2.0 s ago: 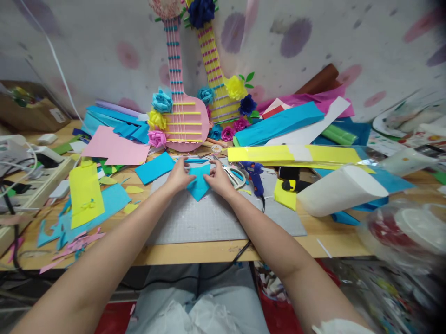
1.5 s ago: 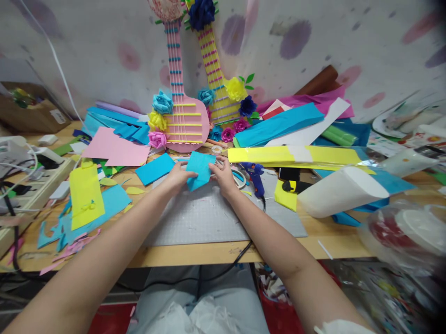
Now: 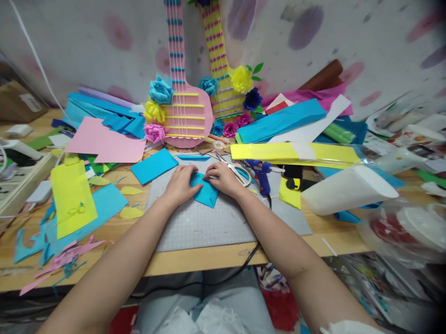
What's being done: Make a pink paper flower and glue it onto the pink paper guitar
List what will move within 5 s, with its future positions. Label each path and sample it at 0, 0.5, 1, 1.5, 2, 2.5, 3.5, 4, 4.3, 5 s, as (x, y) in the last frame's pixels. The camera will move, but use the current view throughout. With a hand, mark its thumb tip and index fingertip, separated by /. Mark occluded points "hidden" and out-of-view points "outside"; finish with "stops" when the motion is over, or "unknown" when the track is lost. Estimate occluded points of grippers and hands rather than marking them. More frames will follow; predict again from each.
small folded blue paper: (204, 190) (204, 191) (205, 191) (205, 191) (205, 191) (204, 190) (204, 190) (207, 188) (205, 188) (195, 172)
left hand: (201, 184)/(199, 173) (200, 183)/(202, 175) (201, 183)/(204, 176) (198, 186)/(205, 171) (196, 184)/(203, 167) (194, 184)/(199, 166) (188, 181)/(196, 166) (204, 176)/(204, 170) (201, 177)/(200, 173) (195, 171)/(187, 169)
right hand: (207, 179)/(203, 180) (208, 178)/(203, 180) (210, 180)/(203, 182) (212, 181)/(203, 182) (213, 182)/(204, 182) (214, 178)/(205, 172) (216, 178)/(210, 176) (219, 173)/(210, 168) (222, 170)/(212, 162) (203, 179)/(198, 176)

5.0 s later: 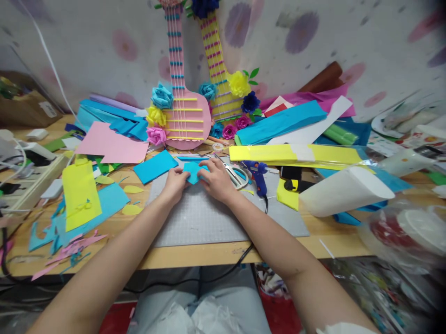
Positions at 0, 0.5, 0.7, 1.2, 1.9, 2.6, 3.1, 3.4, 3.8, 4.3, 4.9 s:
left hand: (193, 171)/(186, 169) (190, 182)/(192, 177) (190, 182)/(192, 176) (191, 185)/(193, 178) (195, 184)/(196, 181) (197, 184)/(196, 180) (197, 184)/(196, 180) (194, 186)/(197, 179) (192, 177)/(188, 172) (190, 180)/(186, 166) (191, 178)/(193, 171)
right hand: (201, 179)/(196, 177) (205, 184)/(198, 183) (201, 186)/(201, 185) (199, 180)/(202, 180) (200, 180)/(202, 178) (200, 182)/(201, 178) (205, 180)/(207, 173) (205, 181)/(207, 174) (215, 174)/(210, 169) (218, 173)/(211, 166) (219, 173)/(211, 166)

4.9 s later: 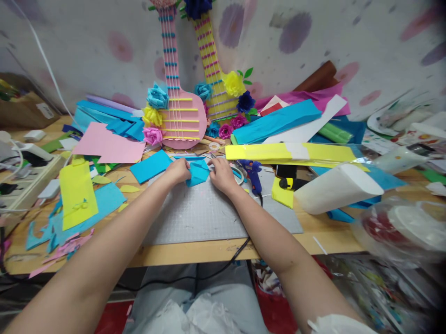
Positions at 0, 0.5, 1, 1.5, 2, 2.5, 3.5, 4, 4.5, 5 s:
small folded blue paper: (197, 173) (186, 169) (192, 170) stops
left hand: (187, 177)/(189, 170) (179, 164)/(181, 159) (182, 164)/(189, 156) (185, 183)/(187, 178) (186, 181)/(184, 182) (185, 177)/(185, 177) (185, 178)/(187, 177) (193, 178)/(190, 177) (193, 178)/(190, 177) (187, 178)/(190, 177)
right hand: (215, 172)/(207, 166) (211, 173)/(201, 163) (204, 176)/(201, 176) (204, 180)/(202, 179) (201, 179)/(202, 179) (201, 177)/(203, 180) (202, 176)/(203, 179) (200, 177)/(203, 176) (199, 177)/(204, 170) (204, 176)/(208, 172)

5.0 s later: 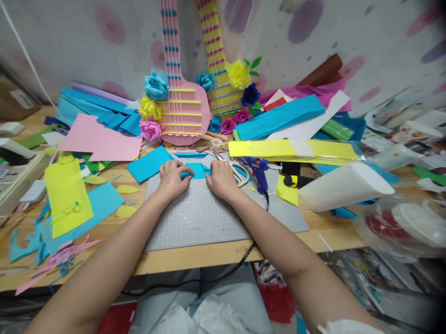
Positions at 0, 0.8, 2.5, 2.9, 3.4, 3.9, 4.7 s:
left hand: (190, 176)/(192, 175) (179, 172)/(189, 168) (182, 166)/(176, 161) (182, 179)/(185, 173) (187, 179)/(187, 174) (186, 175)/(183, 167) (187, 176)/(187, 175)
right hand: (208, 174)/(211, 170) (212, 168)/(212, 166) (205, 171)/(201, 172) (205, 175)/(202, 175) stops

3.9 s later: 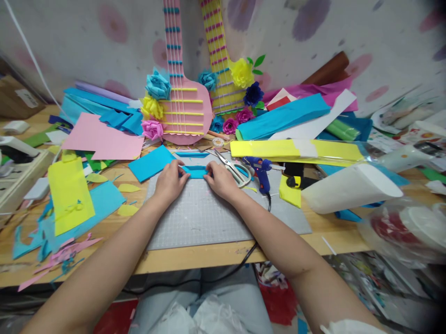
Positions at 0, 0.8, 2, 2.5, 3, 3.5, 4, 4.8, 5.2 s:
left hand: (187, 174)/(185, 166) (188, 176)/(188, 174) (184, 176)/(188, 175) (183, 176)/(184, 173) (185, 161)/(184, 162) (189, 169)/(189, 169) (190, 171)/(189, 170) (195, 171)/(194, 169) (191, 174)/(192, 167)
right hand: (206, 176)/(206, 171) (205, 175)/(206, 174) (213, 175)/(209, 173) (215, 171)/(210, 166) (211, 171)/(207, 169) (207, 174)/(206, 170) (208, 171)/(206, 169) (211, 172)/(208, 171) (210, 168)/(207, 167)

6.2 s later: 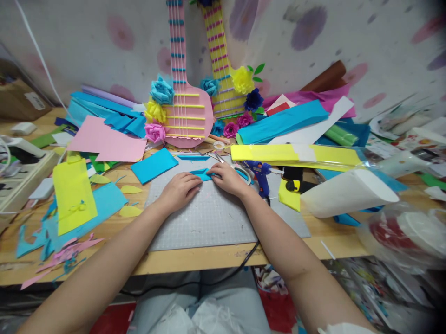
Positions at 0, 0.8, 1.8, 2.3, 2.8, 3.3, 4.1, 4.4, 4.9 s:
left hand: (199, 189)/(204, 184) (196, 181)/(198, 179) (197, 178)/(199, 175) (190, 173)/(190, 174) (189, 173)/(186, 175) (187, 173)/(186, 175) (194, 175)/(194, 176) (193, 177)/(195, 176) (196, 177)/(197, 177)
right hand: (213, 177)/(206, 175) (208, 179)/(206, 177) (204, 176)/(202, 175) (202, 170)/(201, 170) (202, 170)/(204, 167) (202, 170)/(205, 169) (199, 175)/(198, 175) stops

